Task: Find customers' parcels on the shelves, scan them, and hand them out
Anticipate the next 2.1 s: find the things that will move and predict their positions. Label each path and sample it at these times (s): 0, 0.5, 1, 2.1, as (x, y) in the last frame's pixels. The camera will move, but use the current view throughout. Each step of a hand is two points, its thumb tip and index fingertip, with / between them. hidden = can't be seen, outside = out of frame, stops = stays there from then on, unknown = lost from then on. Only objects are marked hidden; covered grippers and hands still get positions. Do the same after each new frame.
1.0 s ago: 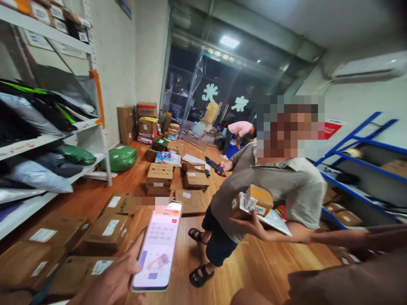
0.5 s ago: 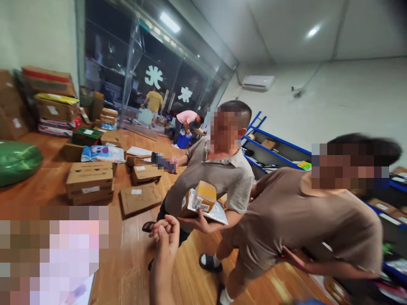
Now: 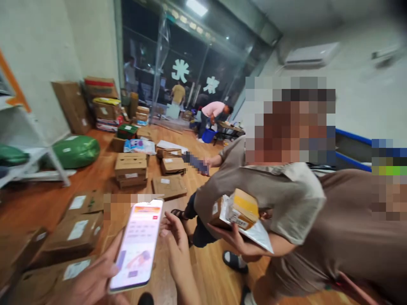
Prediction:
smartphone: (137, 245) (131, 239) (130, 238) (134, 237)
left hand: (129, 251)/(144, 220) (110, 277)/(115, 223) (114, 274)/(114, 219) (113, 269)/(120, 221)
right hand: (163, 229)/(164, 215) (136, 230)/(138, 220) (134, 239)/(135, 220) (138, 249)/(140, 221)

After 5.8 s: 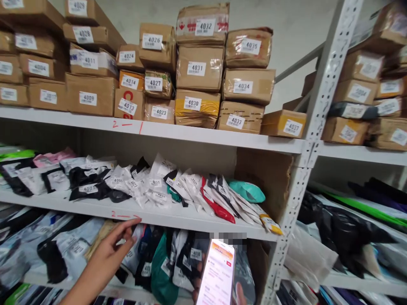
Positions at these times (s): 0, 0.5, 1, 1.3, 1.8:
smartphone: outside (220, 261) (209, 224) (221, 223) (228, 213)

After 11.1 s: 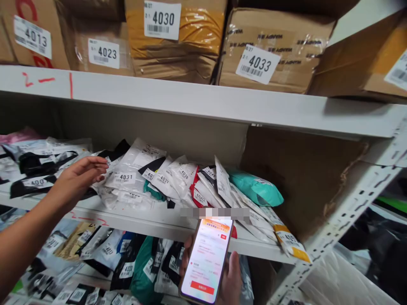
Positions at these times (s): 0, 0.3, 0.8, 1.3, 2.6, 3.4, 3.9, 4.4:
smartphone: (207, 258) (182, 249) (120, 226) (116, 208) (99, 207) (104, 208) (90, 256) outside
small white mailer bag labeled 4023: (88, 182) (88, 182) (88, 182) (88, 182) (82, 176) (86, 175) (11, 207) (14, 271)
flat white mailer bag labeled 4031: (132, 169) (132, 169) (145, 161) (125, 160) stops
left hand: (107, 169)/(105, 163) (116, 165)/(118, 165) (152, 163)/(148, 169) (113, 180)/(122, 179) (111, 173)/(115, 172) (110, 188)/(124, 163) (40, 203)/(71, 189) (59, 245)/(103, 227)
right hand: (232, 247)/(189, 244) (205, 241)/(166, 239) (127, 222)/(125, 214) (128, 207)/(127, 194) (92, 208)/(114, 190) (98, 207)/(118, 191) (99, 243)/(111, 236) outside

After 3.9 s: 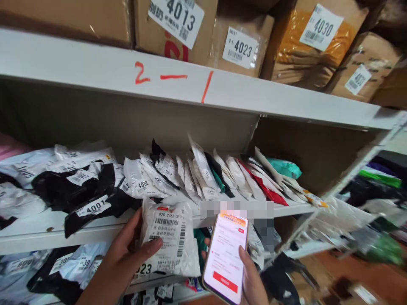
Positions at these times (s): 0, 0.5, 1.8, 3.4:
smartphone: (226, 256) outside hidden hidden
small white mailer bag labeled 4023: (168, 240) (215, 288) hidden hidden
left hand: (160, 228)/(148, 205) (209, 258)/(203, 230) unknown
right hand: (234, 242)/(220, 234) outside unknown

